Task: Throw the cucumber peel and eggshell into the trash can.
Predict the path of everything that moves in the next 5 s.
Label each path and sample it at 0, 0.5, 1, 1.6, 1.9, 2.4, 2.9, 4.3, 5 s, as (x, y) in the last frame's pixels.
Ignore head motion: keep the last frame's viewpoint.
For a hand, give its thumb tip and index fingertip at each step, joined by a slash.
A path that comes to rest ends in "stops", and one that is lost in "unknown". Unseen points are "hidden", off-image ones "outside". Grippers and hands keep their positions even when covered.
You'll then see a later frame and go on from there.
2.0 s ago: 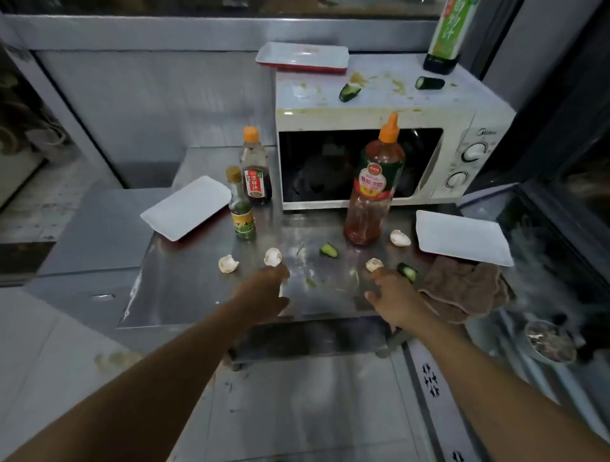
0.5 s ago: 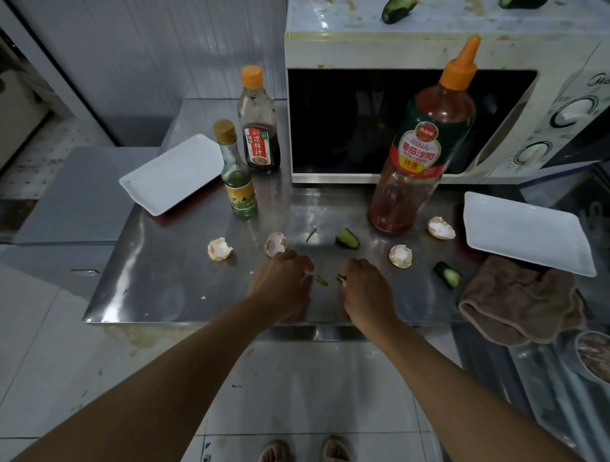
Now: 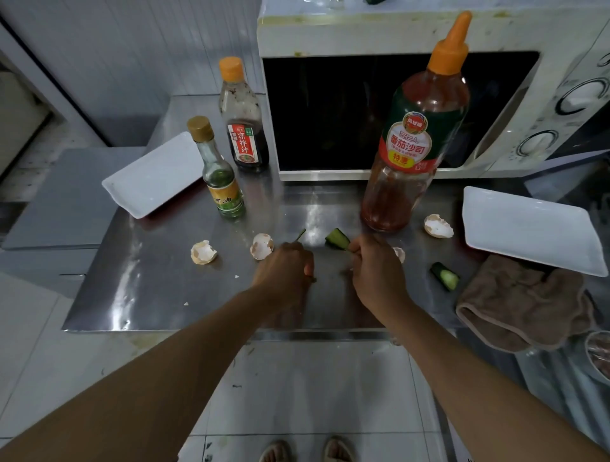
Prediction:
thin cucumber peel strip: (299, 235) hidden hidden hidden hidden hidden hidden (342, 240) hidden
short cucumber peel strip: (313, 279) hidden hidden hidden hidden hidden hidden (345, 243) hidden
thin cucumber peel strip: (351, 251) (348, 234) (357, 232) (370, 237) (384, 238) (414, 246) (461, 260) (350, 243) hidden
left hand: (306, 275)/(309, 274) (296, 230)/(296, 229) (302, 229)/(303, 226) (303, 235)/(301, 229) (312, 232)/(316, 228) (336, 228)/(346, 230) (368, 247)/(379, 247) (334, 199)/(366, 232) (348, 244)/(356, 251)
right hand: (360, 254)/(352, 246) (356, 233)/(350, 230) (367, 232)/(359, 229) (377, 236)/(372, 233) (395, 238)/(389, 235) (425, 245)/(417, 244) (467, 264)/(459, 262) (386, 222)/(380, 204) (432, 289)/(447, 264)

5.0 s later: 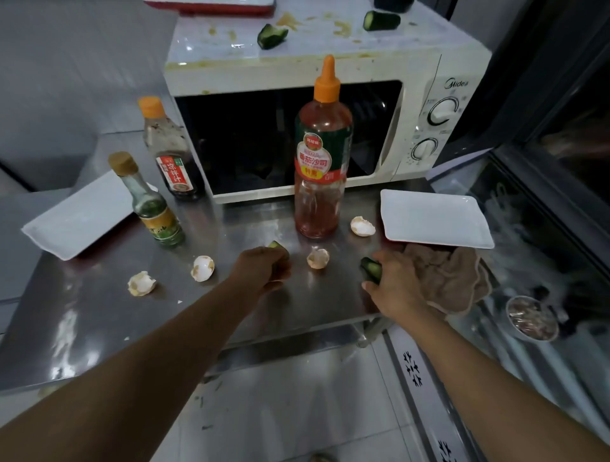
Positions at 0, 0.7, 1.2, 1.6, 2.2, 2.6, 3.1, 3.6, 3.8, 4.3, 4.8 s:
angled cucumber chunk: (276, 247) (278, 249) (279, 251) (281, 246) (274, 225) (254, 189) (211, 98) (237, 5) (247, 3) (263, 19) (273, 32)
dark cucumber end: (371, 270) (357, 244) (352, 240) (351, 243) (347, 229) (350, 192) (353, 97) outside outside outside outside
left hand: (281, 252)/(288, 257) (278, 250)/(269, 235) (281, 261)/(279, 240) (288, 248)/(276, 242) (283, 225)/(281, 229) (263, 190)/(266, 186) (229, 108)/(228, 88) (250, 9)/(247, 9) (255, 6)/(248, 7) (272, 21)/(257, 18) (278, 31)/(265, 22)
right hand: (363, 281)/(373, 257) (357, 250)/(359, 228) (351, 246)/(352, 228) (351, 248)/(351, 232) (347, 233)/(345, 220) (350, 196)/(347, 179) (353, 98)/(353, 70) outside outside outside outside

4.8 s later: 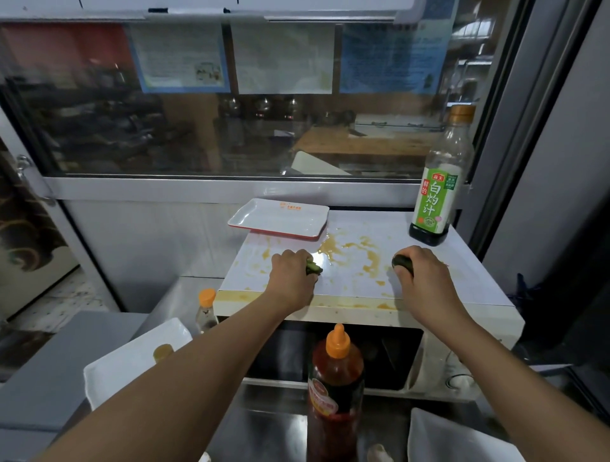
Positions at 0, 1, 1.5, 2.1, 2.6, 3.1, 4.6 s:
angled cucumber chunk: (310, 265) (344, 248) (348, 246) (336, 244) (283, 346) outside hidden
dark cucumber end: (402, 262) (400, 256) (398, 256) (400, 251) (376, 401) hidden hidden
cut cucumber wedge: (315, 270) (351, 252) (355, 251) (343, 250) (289, 361) outside hidden
cylindrical cucumber stub: hidden (394, 263) (392, 263) (391, 257) (367, 394) hidden hidden
left hand: (313, 267)/(305, 255) (343, 249)/(343, 243) (349, 248)/(348, 243) (336, 248)/(337, 240) (280, 357)/(295, 336) unknown
right hand: (400, 263)/(397, 256) (400, 260)/(393, 254) (398, 261)/(393, 255) (391, 255)/(390, 244) (356, 400)/(368, 372) unknown

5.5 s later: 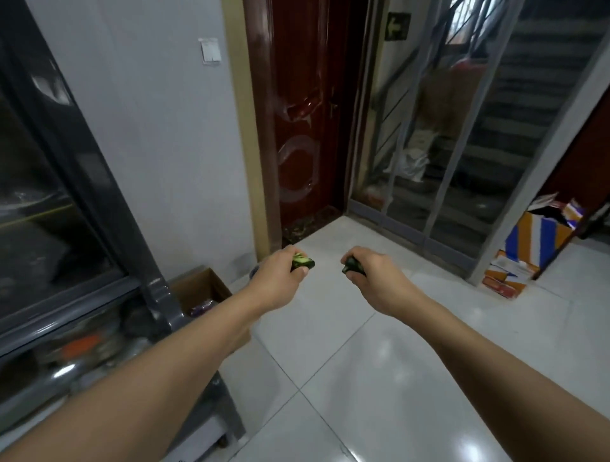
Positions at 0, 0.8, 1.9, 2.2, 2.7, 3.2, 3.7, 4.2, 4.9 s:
angled cucumber chunk: (300, 259) (308, 179) (273, 173) (258, 176) (253, 187) (261, 217) (267, 263) (267, 279) hidden
dark cucumber end: (354, 264) (338, 177) (285, 166) (269, 169) (254, 180) (258, 210) (265, 253) (267, 274) hidden
cut cucumber wedge: (308, 265) (313, 181) (277, 173) (262, 176) (255, 186) (262, 216) (269, 263) (269, 279) hidden
cylindrical cucumber stub: (346, 270) (334, 180) (285, 169) (269, 171) (256, 182) (261, 212) (267, 254) hidden hidden
left hand: (306, 260)/(306, 253) (311, 177)/(308, 177) (276, 172)/(273, 174) (261, 175)/(257, 177) (256, 185)/(251, 188) (263, 215)/(259, 218) (269, 261)/(264, 264) (270, 278)/(264, 280) (273, 253)/(262, 257)
right hand: (348, 264)/(345, 258) (333, 177)/(332, 176) (286, 168)/(283, 168) (268, 170)/(266, 170) (256, 180)/(253, 182) (261, 211)/(259, 213) (266, 253)/(264, 255) (270, 274)/(265, 276) (276, 251)/(263, 253)

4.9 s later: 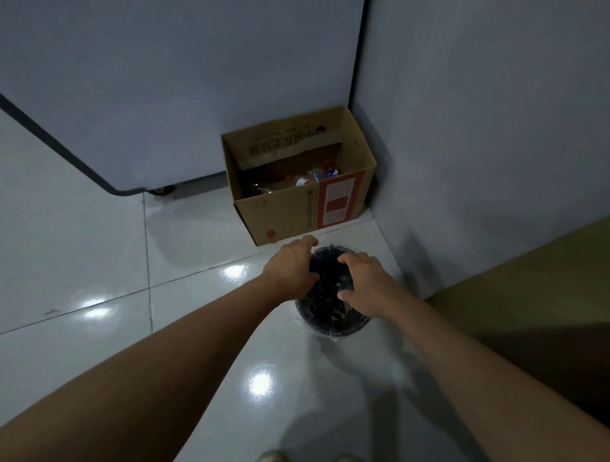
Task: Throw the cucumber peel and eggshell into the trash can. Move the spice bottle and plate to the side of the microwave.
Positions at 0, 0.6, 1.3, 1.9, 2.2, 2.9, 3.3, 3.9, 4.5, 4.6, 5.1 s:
left hand: (317, 273)/(316, 239) outside unknown
right hand: (337, 290)/(339, 251) outside unknown

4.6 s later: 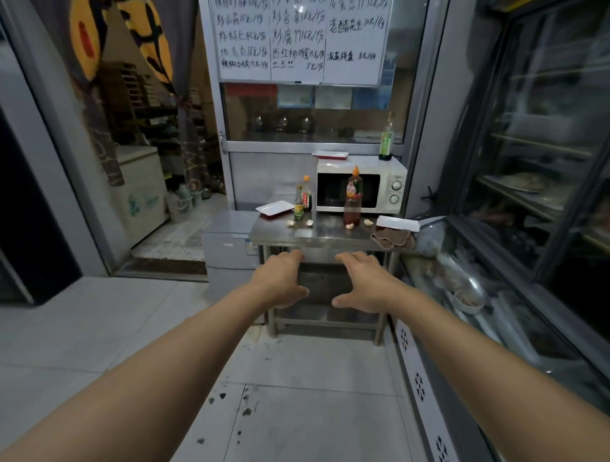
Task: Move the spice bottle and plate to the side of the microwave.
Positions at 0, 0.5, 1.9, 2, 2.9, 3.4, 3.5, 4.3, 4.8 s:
brownish eggshell half: (349, 226) (349, 226) (349, 226) (349, 226) (348, 230) (345, 224) (345, 222) (297, 212) (286, 218)
wide eggshell half: (368, 222) (368, 222) (368, 222) (368, 222) (365, 227) (365, 223) (364, 221) (323, 210) (308, 221)
left hand: (308, 289)/(304, 258) (311, 230)/(309, 211) (346, 217)/(343, 210) (349, 219)/(346, 212) (352, 231)/(349, 226) (349, 226)/(346, 222) (348, 224)/(344, 220) (299, 213)/(297, 208) (288, 220)/(286, 215)
right hand: (330, 299)/(336, 252) (333, 231)/(341, 208) (364, 217)/(371, 210) (366, 219)/(371, 213) (364, 226)/(362, 220) (362, 223)/(361, 218) (361, 220)/(359, 216) (321, 209)/(318, 206) (310, 221)/(305, 216)

